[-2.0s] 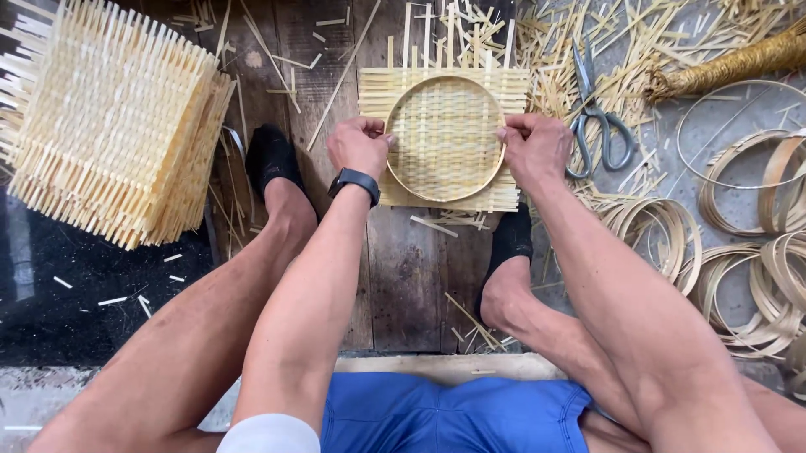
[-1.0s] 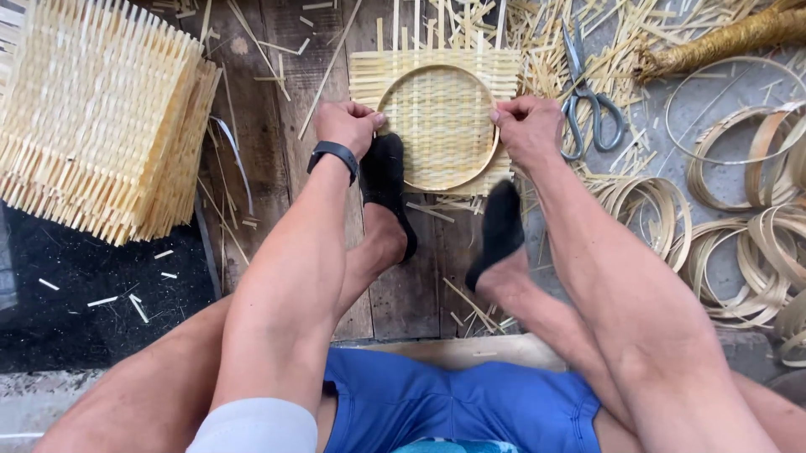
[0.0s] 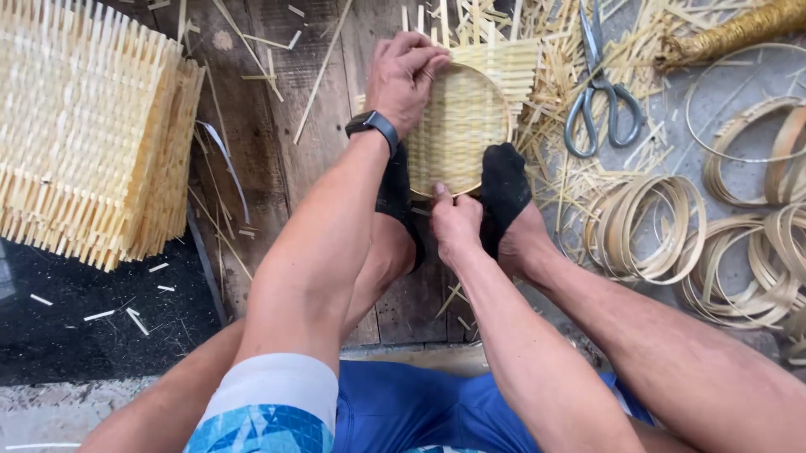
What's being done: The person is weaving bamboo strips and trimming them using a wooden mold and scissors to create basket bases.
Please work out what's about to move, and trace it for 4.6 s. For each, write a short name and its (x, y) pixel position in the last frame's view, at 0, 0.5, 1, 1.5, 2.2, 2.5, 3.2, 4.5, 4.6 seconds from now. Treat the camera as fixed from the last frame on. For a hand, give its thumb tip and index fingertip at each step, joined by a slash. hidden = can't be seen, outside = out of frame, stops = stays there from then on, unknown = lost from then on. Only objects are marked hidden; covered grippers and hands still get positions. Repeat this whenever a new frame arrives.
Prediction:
woven bamboo mat: (453, 123) (448, 120) (446, 119) (449, 115) (448, 119) (447, 118) (430, 126) (483, 53) (497, 55)
thin bamboo hoop: (451, 128) (444, 123) (444, 124) (447, 122) (443, 126) (442, 123) (430, 126) (435, 106) (445, 97)
large metal scissors: (598, 86) (598, 86) (598, 86) (598, 86) (598, 86) (598, 86) (598, 86) (577, 103) (586, 105)
left hand: (440, 56)/(441, 47) (435, 61)/(436, 51) (429, 58)/(432, 49) (431, 58)/(432, 50) (426, 58)/(427, 47) (426, 55)/(428, 52) (411, 51)/(412, 55) (457, 139)/(438, 59) (461, 140)/(457, 49)
right hand: (437, 181)/(432, 203) (440, 181)/(442, 173) (439, 177)/(439, 166) (428, 184)/(426, 200) (436, 182)/(438, 200) (437, 184)/(443, 191) (435, 49)/(437, 60) (546, 139)/(554, 138) (544, 137)/(559, 139)

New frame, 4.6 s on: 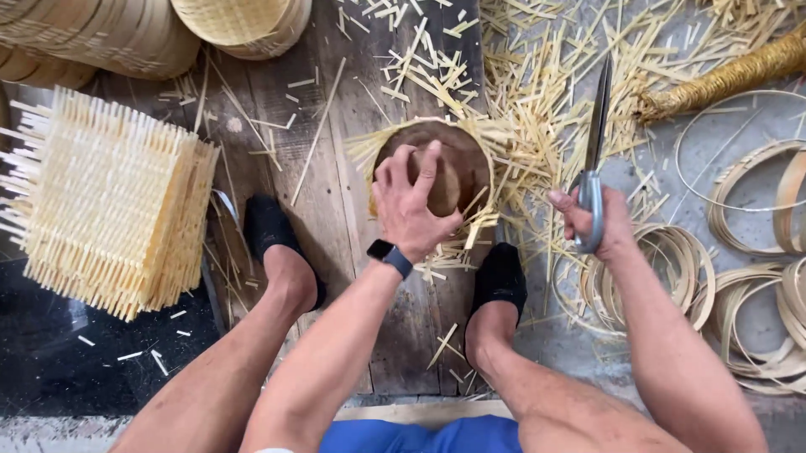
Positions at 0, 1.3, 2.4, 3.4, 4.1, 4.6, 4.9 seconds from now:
woven bamboo mat: (479, 141) (436, 140) (417, 140) (413, 143) (431, 132) hidden hidden
round wooden mold: (435, 177) (442, 194) (443, 184) (445, 189) (433, 184) (434, 186) (438, 190)
large metal scissors: (592, 170) (526, 171) (521, 158) (507, 161) (523, 163) (522, 163) (513, 158)
left hand: (453, 215)/(437, 142) (441, 226)/(463, 163) (458, 217)/(423, 148) (461, 226)/(443, 151) (463, 216)/(430, 148) (457, 218)/(440, 149) (449, 226)/(458, 161)
right hand: (548, 202)/(568, 201) (535, 186)/(574, 180) (526, 176)/(562, 161) (525, 185)/(552, 155) (549, 176)/(565, 171) (548, 177)/(566, 176) (524, 182)/(556, 172)

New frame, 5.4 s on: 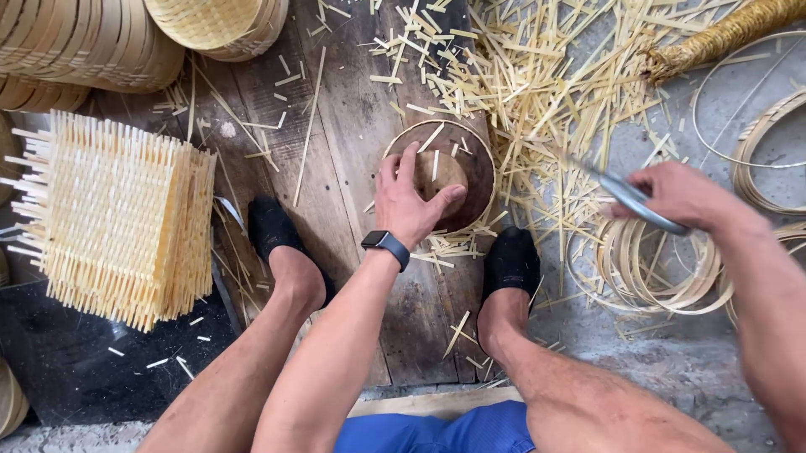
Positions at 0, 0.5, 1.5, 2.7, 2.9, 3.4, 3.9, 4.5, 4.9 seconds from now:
woven bamboo mat: hidden hidden hidden hidden hidden (416, 159) (399, 183) (377, 153) outside
thin bamboo hoop: (438, 177) (438, 179) (454, 183) (451, 178) (442, 191) (435, 192) (399, 183) (378, 157) outside
round wooden mold: (440, 177) (436, 181) (448, 189) (449, 176) (445, 186) (455, 188) (569, 167) (547, 188) (551, 178)
large metal scissors: (611, 186) (621, 51) (581, 97) stops
left hand: (460, 190)/(413, 142) (450, 180)/(412, 142) (462, 118)/(446, 107) (429, 218)/(431, 214) (400, 214)/(408, 203) (396, 183)/(409, 168) (344, 146)/(355, 180) (423, 198)/(418, 167) (275, 71)/(300, 56)
right hand: (601, 202)/(631, 204) (600, 95)/(630, 97) (502, 174)/(507, 170) (495, 202)/(488, 206) (484, 209)/(511, 174) (435, 216)/(480, 159) (589, 176)/(587, 141) (565, 193)/(566, 158) (568, 185)/(574, 151)

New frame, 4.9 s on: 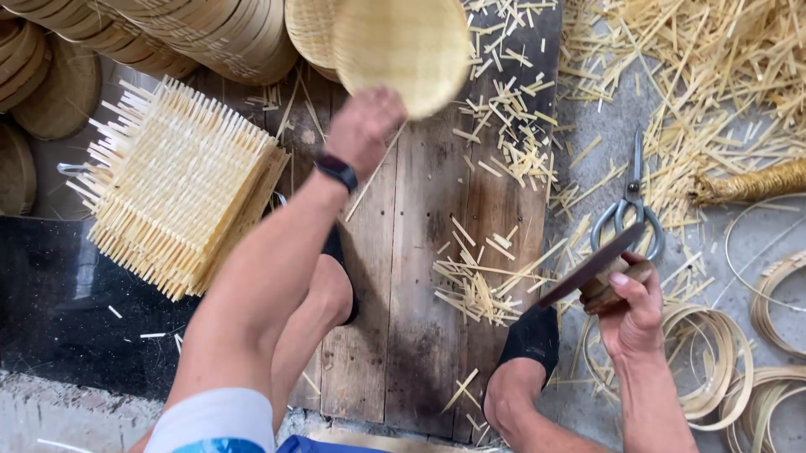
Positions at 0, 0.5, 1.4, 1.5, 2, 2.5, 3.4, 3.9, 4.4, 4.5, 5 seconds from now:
woven bamboo mat: (402, 48) (344, 29) (337, 44) (337, 44) (337, 44) (337, 44) (337, 44) (337, 44) (337, 44) (337, 44) hidden
thin bamboo hoop: (402, 48) (344, 29) (337, 44) (337, 44) (337, 44) (337, 44) (337, 44) (337, 44) (337, 44) (337, 44) hidden
round wooden mold: (601, 269) (610, 278) (472, 225) (470, 224) (470, 224) hidden hidden hidden hidden hidden hidden
woven bamboo mat: (176, 182) (176, 182) (176, 182) (165, 184) (133, 138) (472, 237) (475, 228) stops
thin bamboo hoop: (774, 252) (774, 252) (774, 252) (774, 252) (774, 252) (774, 252) outside (744, 192) (536, 242) (525, 246) (514, 246)
left hand: (377, 111)/(404, 104) (337, 85)/(358, 66) (343, 184)/(324, 148) (264, 188)/(211, 150) (131, 155)/(141, 148) (456, 311)/(474, 289) (415, 227)/(392, 205) (454, 202)/(442, 181) (466, 192)/(481, 207) (460, 192)/(464, 210) (463, 181)/(462, 204)
right hand: (618, 280)/(624, 251) (626, 286)/(635, 261) (519, 248)/(509, 246) (525, 256)/(514, 259) (534, 261)/(523, 262) (529, 252)/(526, 239) (698, 272)/(719, 264) (755, 265)/(741, 256) (643, 204)/(609, 226) (604, 206)/(599, 243) (590, 210)/(593, 251)

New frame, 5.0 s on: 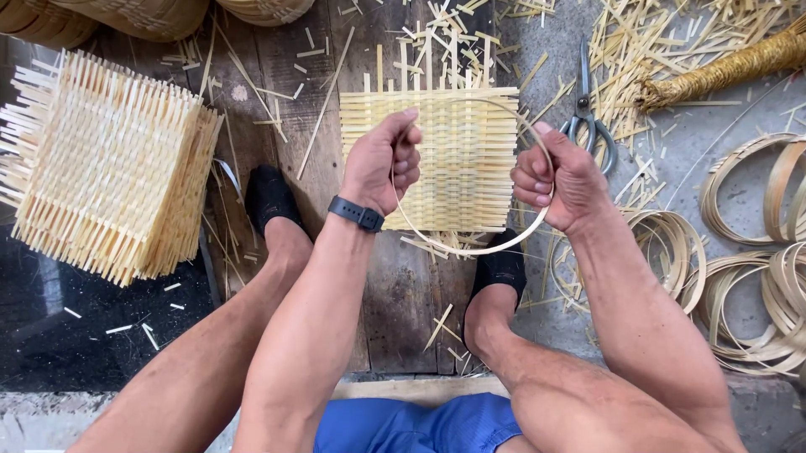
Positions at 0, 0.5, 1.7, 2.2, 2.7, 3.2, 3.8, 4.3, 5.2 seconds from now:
thin bamboo hoop: (472, 176) (450, 144) (417, 185) (405, 182) (401, 182) (405, 205) (398, 183) (400, 177) (410, 172)
left hand: (410, 112)/(412, 138) (377, 118)/(398, 130) (382, 169)/(369, 161) (384, 172)/(374, 167) (386, 173)/(379, 167) (382, 181)/(375, 176) (428, 125)/(430, 111) (425, 109)/(426, 107) (391, 100)/(390, 131)
right hand: (543, 124)/(550, 166) (530, 132)/(524, 133) (493, 156)/(499, 143) (493, 157)/(498, 156) (497, 156)/(503, 152) (499, 166)/(504, 157) (429, 222)/(431, 239) (447, 197)/(450, 203) (555, 80)/(532, 99)

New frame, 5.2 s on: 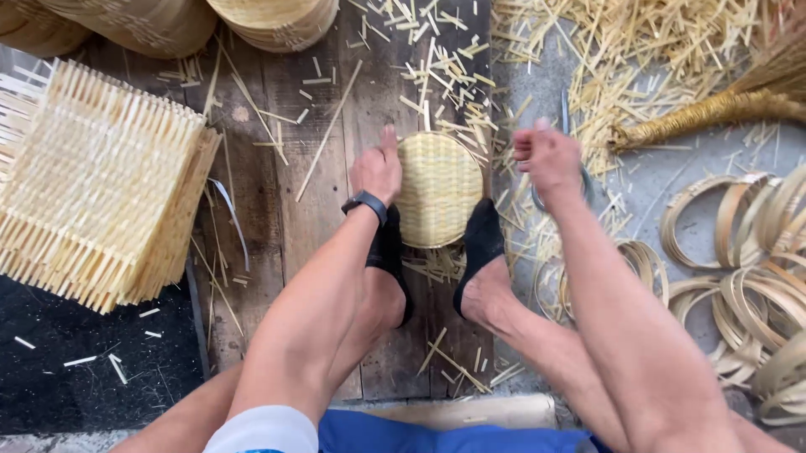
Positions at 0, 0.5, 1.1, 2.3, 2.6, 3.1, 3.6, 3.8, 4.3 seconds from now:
round wooden mold: hidden hidden (410, 192) (411, 198) (419, 198) (424, 203) (423, 206) (420, 198) (416, 204)
large metal scissors: (567, 126) (567, 126) (533, 158) (502, 219) (487, 200) (485, 187) (477, 182) (496, 190) (494, 191)
woven bamboo mat: (431, 189) (428, 188) (412, 141) (414, 147) (424, 151) (428, 154) (419, 158) (415, 149) (408, 156)
thin bamboo hoop: (431, 190) (428, 190) (410, 194) (411, 199) (416, 201) (423, 204) (422, 208) (417, 200) (415, 205)
left hand: (391, 131)/(385, 161) (400, 135)/(401, 154) (397, 246)/(403, 237) (434, 227)/(408, 168) (445, 226)/(410, 164) (441, 234)/(427, 165) (413, 241)/(444, 180) (441, 234)/(424, 169) (424, 234)/(441, 178)
right hand: (539, 121)/(517, 137) (717, 131)/(726, 147) (525, 207)/(553, 189) (480, 236)/(495, 259) (491, 224)/(520, 208) (493, 204)/(525, 193) (487, 199)/(515, 183) (521, 199)/(534, 198) (517, 202)/(532, 200)

